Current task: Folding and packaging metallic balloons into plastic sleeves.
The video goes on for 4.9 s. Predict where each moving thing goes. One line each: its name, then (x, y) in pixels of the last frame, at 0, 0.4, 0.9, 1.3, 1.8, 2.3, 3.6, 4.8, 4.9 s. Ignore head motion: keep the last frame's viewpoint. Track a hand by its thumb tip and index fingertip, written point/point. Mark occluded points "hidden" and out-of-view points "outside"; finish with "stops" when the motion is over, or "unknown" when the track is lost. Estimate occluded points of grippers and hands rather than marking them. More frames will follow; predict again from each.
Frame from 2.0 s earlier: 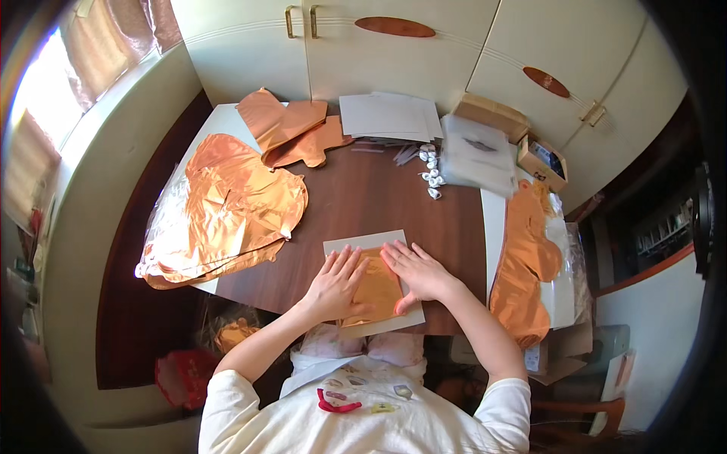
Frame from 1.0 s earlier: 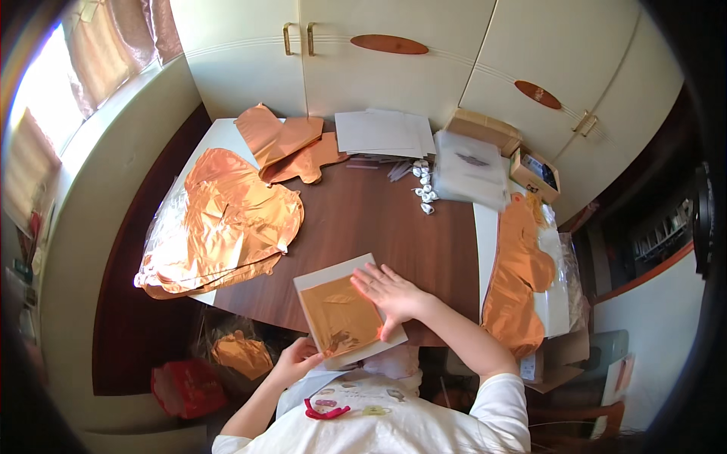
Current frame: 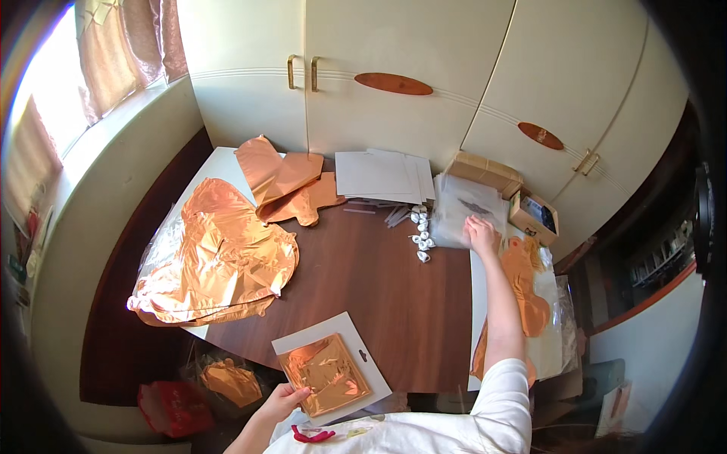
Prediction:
folded copper balloon on white backing card: (328, 371) (326, 370) (299, 349) (328, 367) (325, 364) (335, 359) (352, 348) (358, 339) (359, 336)
clear plastic sleeve: (469, 212) (472, 217) (394, 324) (381, 314) (366, 316) (361, 334) (353, 342) (357, 336) (359, 334)
left hand: (304, 388)/(313, 390) (303, 387)/(312, 387) (292, 375)/(299, 372) (314, 388)/(324, 387) (316, 387)/(324, 390) (328, 383)/(338, 381) (327, 386)/(339, 382) (324, 367)/(329, 354) (325, 363)/(330, 352)
right hand: (468, 227)/(467, 218) (499, 218)/(499, 214) (366, 325)/(367, 319) (352, 323)/(357, 325) (353, 337)/(354, 339) (347, 357)/(347, 355) (344, 390)/(339, 376) (372, 380)/(373, 365) (375, 375)/(374, 365)

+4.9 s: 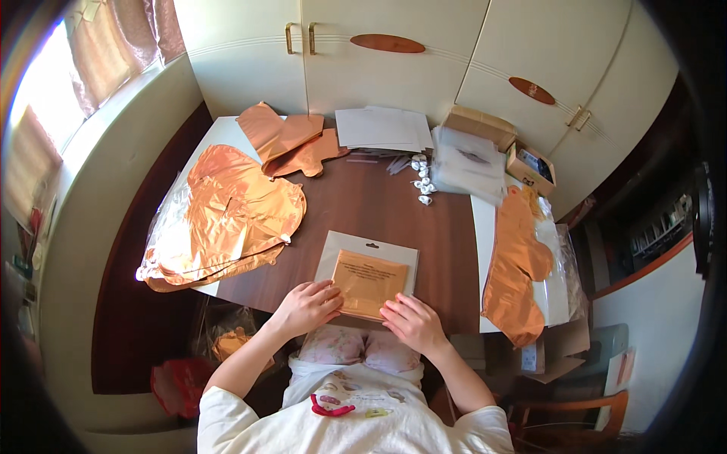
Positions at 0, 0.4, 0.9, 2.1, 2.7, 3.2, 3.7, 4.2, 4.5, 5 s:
folded copper balloon on white backing card: (369, 281) (364, 270) (371, 260) (372, 263) stops
clear plastic sleeve: (369, 278) (362, 269) (368, 258) (371, 265) stops
clear plastic straw: hidden hidden hidden hidden hidden (402, 165) (398, 168) (402, 211) (411, 304) (410, 293)
white ribbon coil with loose tail: hidden hidden hidden hidden hidden hidden hidden (396, 198) (388, 219) (388, 219)
small white ribbon coil: hidden hidden hidden hidden hidden hidden hidden (402, 209) (404, 290) (405, 282)
left hand: (337, 311)/(341, 298) (331, 289)/(335, 277) (333, 268)/(335, 259) (341, 282)/(344, 271) (337, 284)/(342, 270) (353, 288)/(352, 267) (378, 298)/(378, 253) stops
right hand: (387, 321)/(386, 310) (393, 299)/(390, 288) (425, 204)/(425, 201) (352, 320)/(364, 286) (358, 334)/(371, 297) (394, 293)/(392, 283) (399, 176)/(401, 176) (405, 237)/(405, 233) (413, 337)/(409, 331) (414, 303)/(406, 298)

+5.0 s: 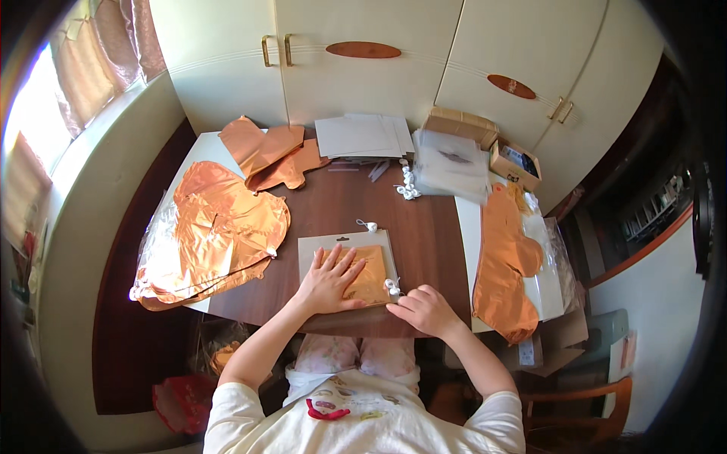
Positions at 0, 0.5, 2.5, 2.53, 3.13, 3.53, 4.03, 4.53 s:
clear plastic straw: (395, 300) hidden (392, 264) (392, 264) (390, 266) hidden hidden hidden
white ribbon coil with loose tail: (371, 226) (370, 226) (385, 217) stops
small white ribbon coil: (392, 287) (410, 202) stops
right hand: (403, 307)/(395, 303) (374, 236)/(369, 233) (388, 308)/(386, 288) (387, 307)/(386, 288) (387, 299)/(383, 290) (378, 308)/(373, 296) (317, 330)/(318, 322) (311, 323)/(316, 320)

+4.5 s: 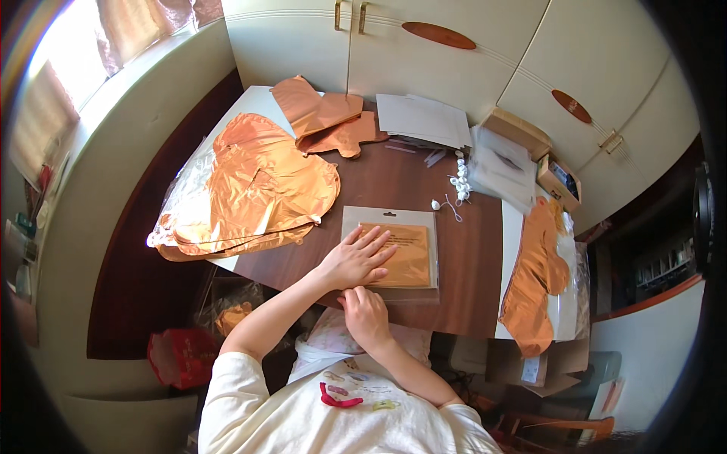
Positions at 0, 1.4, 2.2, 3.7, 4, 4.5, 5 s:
folded copper balloon on white backing card: (393, 253) (393, 253) (393, 253) (393, 275) (393, 312) (459, 367) (564, 376)
clear plastic sleeve: (392, 253) (392, 253) (392, 253) (393, 272) (393, 309) (460, 364) (564, 376)
right hand: (340, 300)/(346, 297) (347, 299)/(347, 300) (422, 346)/(433, 312) (404, 330)/(408, 312) (407, 356)/(422, 348) (448, 401)/(443, 402) (544, 377)/(536, 375)

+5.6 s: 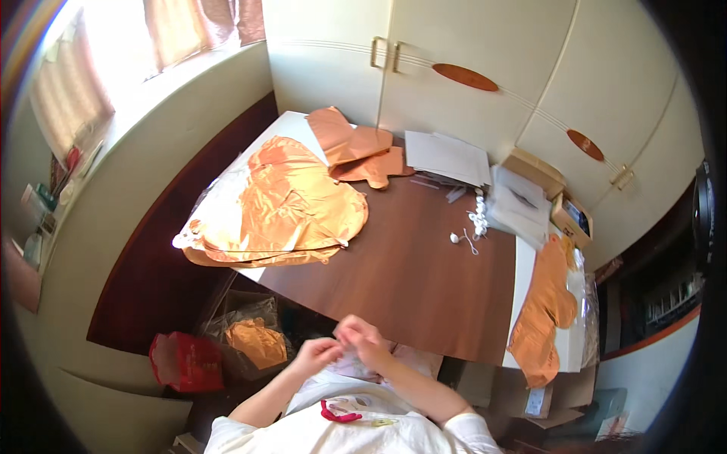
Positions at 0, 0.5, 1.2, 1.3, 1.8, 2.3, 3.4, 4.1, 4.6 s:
white ribbon coil with loose tail: (454, 237) (454, 237) (454, 237) (454, 237) (454, 237) (454, 237) (504, 248) (507, 249) (509, 250)
copper letter A foil balloon: (284, 204) (284, 204) (278, 197) (280, 192) (199, 129) (291, 207) hidden (421, 269) (421, 269)
left hand: (338, 348)/(341, 350) (235, 333)/(236, 331) (282, 216)/(280, 209) (276, 200)/(275, 199) (141, 106)/(141, 100) (300, 252)/(291, 249) unknown
right hand: (343, 329)/(342, 332) (325, 246)/(325, 239) (320, 233)/(317, 223) (324, 247)/(323, 235) (324, 248)/(323, 235) (345, 250)/(326, 248) (501, 254)/(496, 248) (501, 255)/(505, 245) (528, 296)/(544, 281)

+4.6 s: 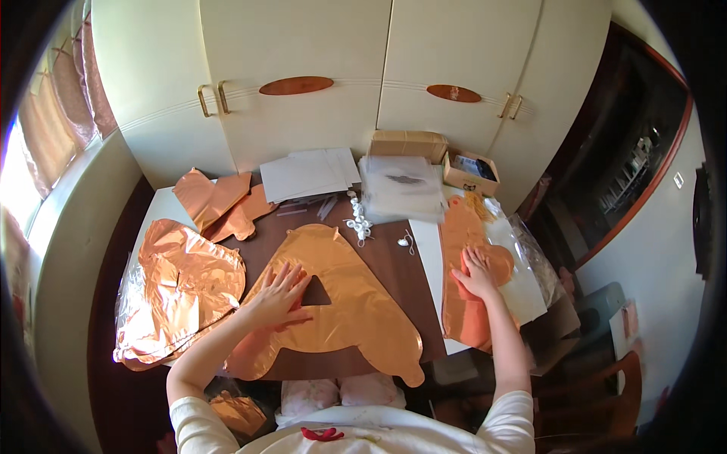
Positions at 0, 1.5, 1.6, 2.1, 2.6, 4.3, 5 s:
copper letter B foil balloon: (471, 268) (473, 273) (473, 273) (550, 254) (417, 323) (338, 310) (338, 310)
left hand: (310, 317)/(307, 276) (432, 320)/(444, 298) (435, 327)/(446, 310) (447, 307)/(448, 301) (409, 278)/(409, 263) (312, 315)/(310, 275) unknown
right hand: (451, 269)/(464, 246) (463, 323)/(464, 323) (476, 311)/(477, 312) (556, 256)/(557, 253) (386, 385)/(384, 386) (366, 331)/(359, 307) (235, 275)/(225, 266)

